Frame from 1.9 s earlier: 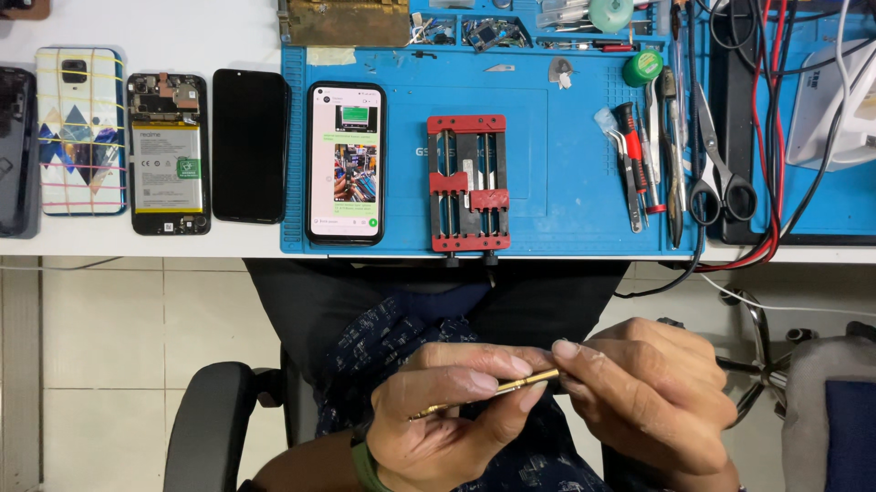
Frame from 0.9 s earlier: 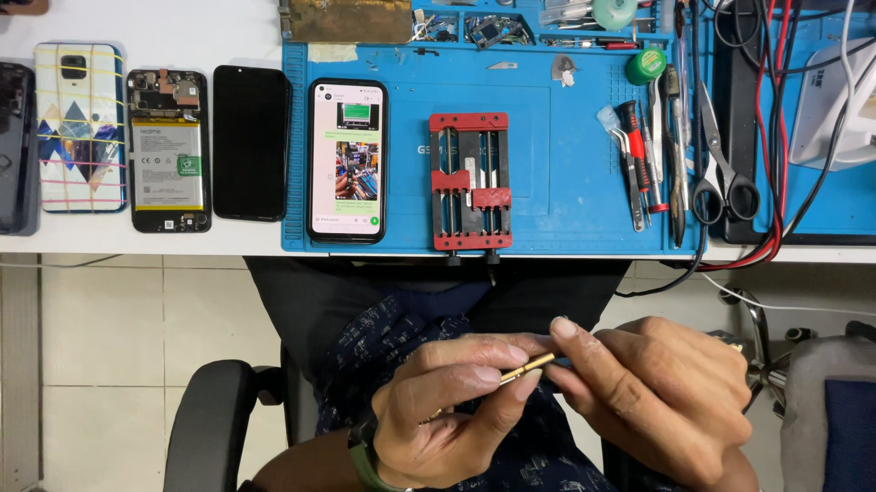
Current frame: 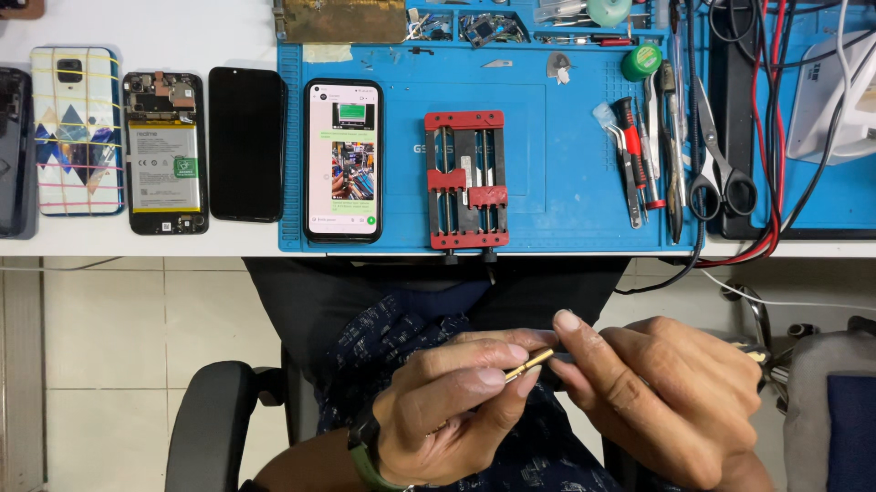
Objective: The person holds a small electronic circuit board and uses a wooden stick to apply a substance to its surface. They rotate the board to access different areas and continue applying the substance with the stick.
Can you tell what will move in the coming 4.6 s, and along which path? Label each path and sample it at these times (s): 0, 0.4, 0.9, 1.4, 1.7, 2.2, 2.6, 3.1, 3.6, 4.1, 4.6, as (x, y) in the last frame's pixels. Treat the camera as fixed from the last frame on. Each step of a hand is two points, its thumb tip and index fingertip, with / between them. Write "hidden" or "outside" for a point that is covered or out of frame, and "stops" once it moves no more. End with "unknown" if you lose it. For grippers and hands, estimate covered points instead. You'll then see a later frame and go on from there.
small circuit board: (504, 379) (513, 381) (528, 380) (532, 383) (529, 383) (522, 378) (492, 346) (505, 343) (545, 366) (599, 382) (602, 359)
wooden stick: (751, 357) (756, 368) (756, 351) (752, 338) (743, 333) (741, 330) hidden hidden hidden hidden hidden
left hand: (529, 381)/(493, 375) (529, 386)/(497, 384) (530, 399)/(511, 389) (532, 403)/(520, 393) (528, 405)/(517, 392) (532, 389)/(508, 379) (506, 354)/(490, 322) (528, 349)/(504, 326) (564, 377)/(554, 357) (613, 392)/(610, 370) (617, 367)/(607, 350)
right hand: (562, 353)/(568, 319) (561, 365)/(566, 328) (565, 374)/(578, 341) (574, 377)/(591, 362) (569, 381)/(584, 362) (570, 387)/(583, 357) (591, 350)/(600, 304) (564, 319)/(589, 304) (596, 344)/(622, 334) (638, 352)/(664, 355) (641, 343)/(659, 345)

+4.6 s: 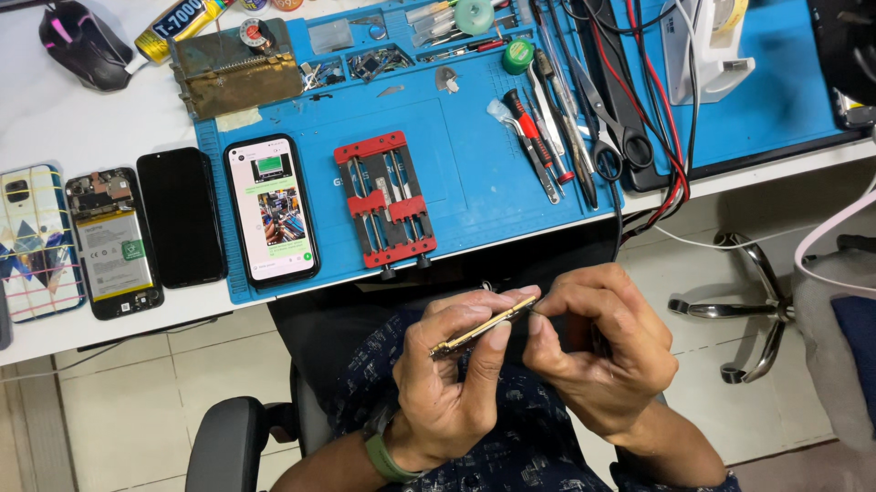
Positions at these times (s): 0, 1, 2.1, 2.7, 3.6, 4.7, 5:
small circuit board: (482, 328) (440, 302) (440, 291) (442, 334) (431, 301) (443, 315) (444, 311)
left hand: (500, 331)/(482, 318) (461, 308)/(426, 285) (462, 304)/(405, 256) (496, 313)/(470, 294) (474, 317)/(459, 278) (477, 321)/(473, 289) (485, 328)/(470, 292)
right hand: (531, 306)/(551, 304) (494, 284)/(505, 268) (502, 286)/(501, 284) (499, 293)/(493, 294) (495, 301)/(500, 288) (491, 302)/(502, 291) (495, 310)/(498, 304)

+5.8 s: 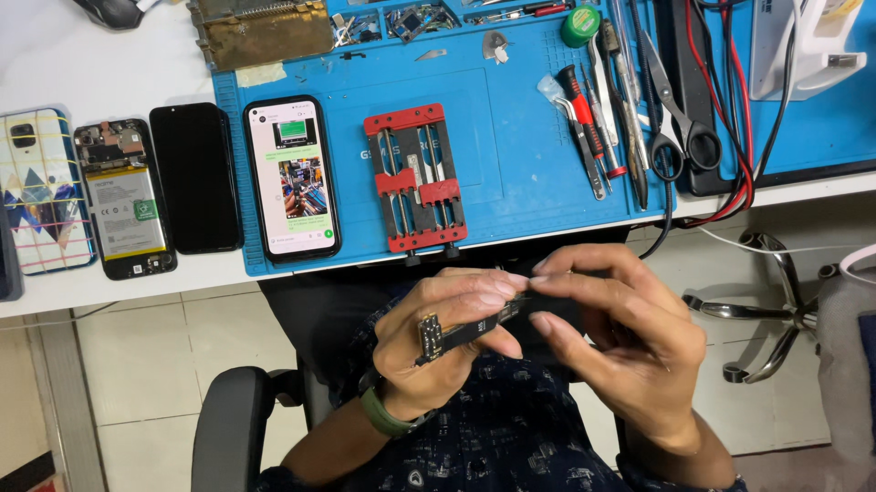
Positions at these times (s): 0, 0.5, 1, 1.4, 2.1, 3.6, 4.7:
small circuit board: (465, 331) (474, 354) (476, 360) (477, 356) (540, 312) (551, 286) (477, 319)
black sticker strip: hidden hidden (535, 331) (546, 342) outside hidden hidden
left hand: (522, 342)/(490, 303) (541, 342)/(509, 315) (545, 334)/(513, 314) (530, 314)/(514, 302) (584, 326)/(565, 296) (588, 289)/(574, 265) (510, 341)/(494, 302)
right hand: (534, 319)/(545, 280) (534, 314)/(544, 310) (542, 335)/(555, 339) (554, 344)/(567, 345) outside outside (608, 314)/(613, 271)

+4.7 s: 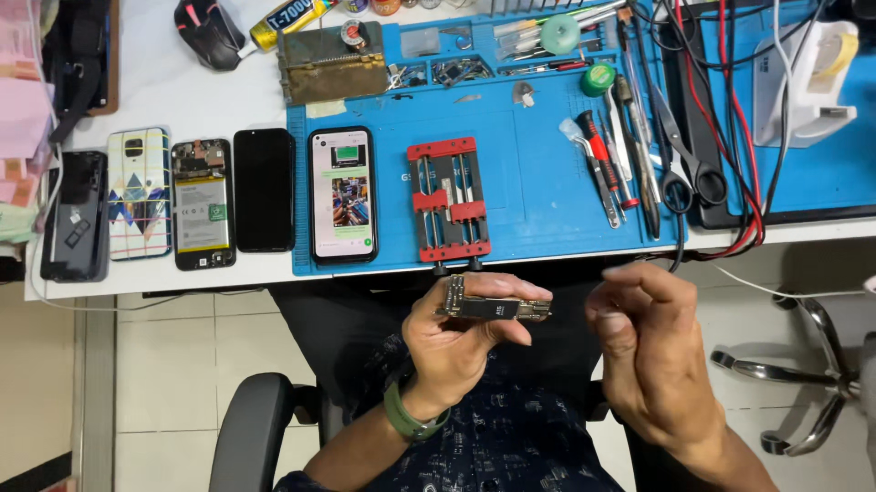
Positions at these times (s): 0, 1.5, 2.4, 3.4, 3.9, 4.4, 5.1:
small circuit board: (493, 307) (496, 316) (512, 314) (525, 326) stops
left hand: (521, 328)/(509, 294) (504, 320)/(506, 294) (509, 327)/(526, 301) (520, 340)/(532, 303) stops
right hand: (613, 316)/(619, 278) (534, 317)/(545, 299) (537, 323)/(550, 309) (540, 330)/(557, 322) (544, 330)/(558, 323) (545, 337)/(559, 322) (542, 337)/(555, 324)

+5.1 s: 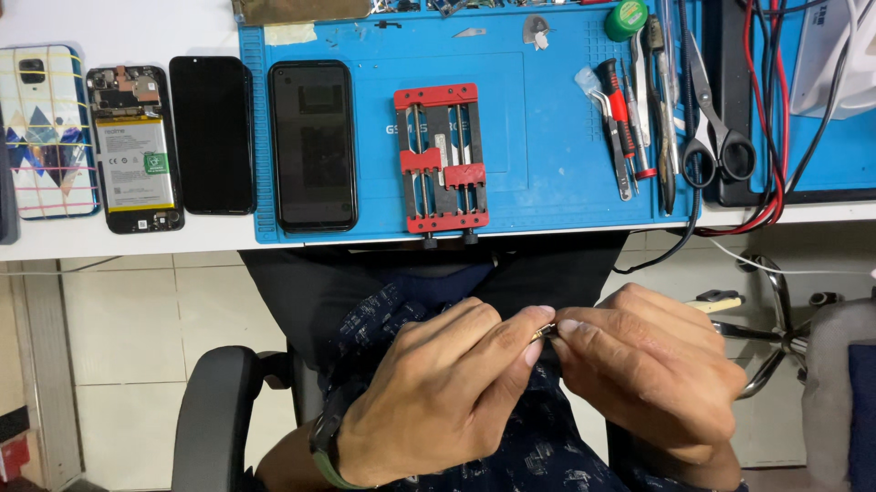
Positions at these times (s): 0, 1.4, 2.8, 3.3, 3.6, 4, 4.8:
small circuit board: (543, 331) (527, 324) (520, 362) (520, 368) (522, 374) (529, 389) (545, 419)
wooden stick: (713, 306) (740, 301) (722, 316) (726, 315) (744, 322) (757, 323) (730, 297)
left hand: (533, 348)/(548, 306) (544, 329)/(544, 304) (548, 365)/(529, 355) (548, 372)/(535, 359) (547, 381)/(535, 365) (549, 397)/(536, 378) (569, 426)/(552, 405)
right hand: (556, 338)/(572, 326) (586, 315)/(603, 307) (578, 335)/(610, 330) (579, 337)/(599, 338) (573, 352)/(599, 343) (576, 361)/(604, 353) (590, 402)/(630, 394)

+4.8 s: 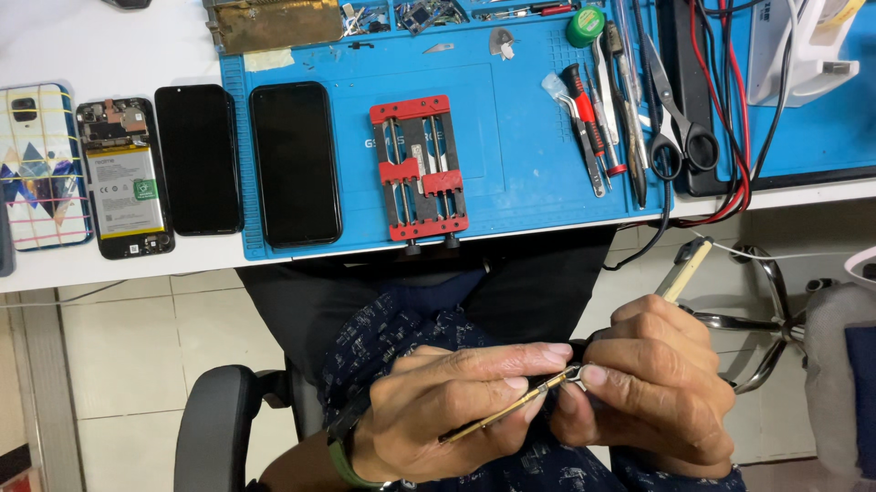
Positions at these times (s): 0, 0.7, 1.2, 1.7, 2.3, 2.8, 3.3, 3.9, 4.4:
small circuit board: (513, 405) (495, 386) (496, 383) (490, 355) (438, 292) (426, 280) (428, 287) (425, 278) (406, 271)
wooden stick: (680, 277) (696, 293) (710, 300) (682, 274) (624, 202) hidden hidden hidden (590, 238)
left hand: (537, 410)/(519, 391) (527, 377)/(504, 374) (522, 378)/(505, 369) (517, 353)/(503, 346) (459, 290)/(452, 291) (444, 276)/(438, 276) (454, 282)/(443, 280) (446, 273)/(441, 269) (427, 263)/(424, 267)
right hand: (560, 388)/(597, 378) (556, 384)/(598, 353) (547, 360)/(574, 348) (536, 346)/(564, 338) (493, 295)/(516, 281) (493, 301)/(521, 236) (489, 261)/(485, 254) (499, 272)/(500, 261) (507, 285)/(503, 279)

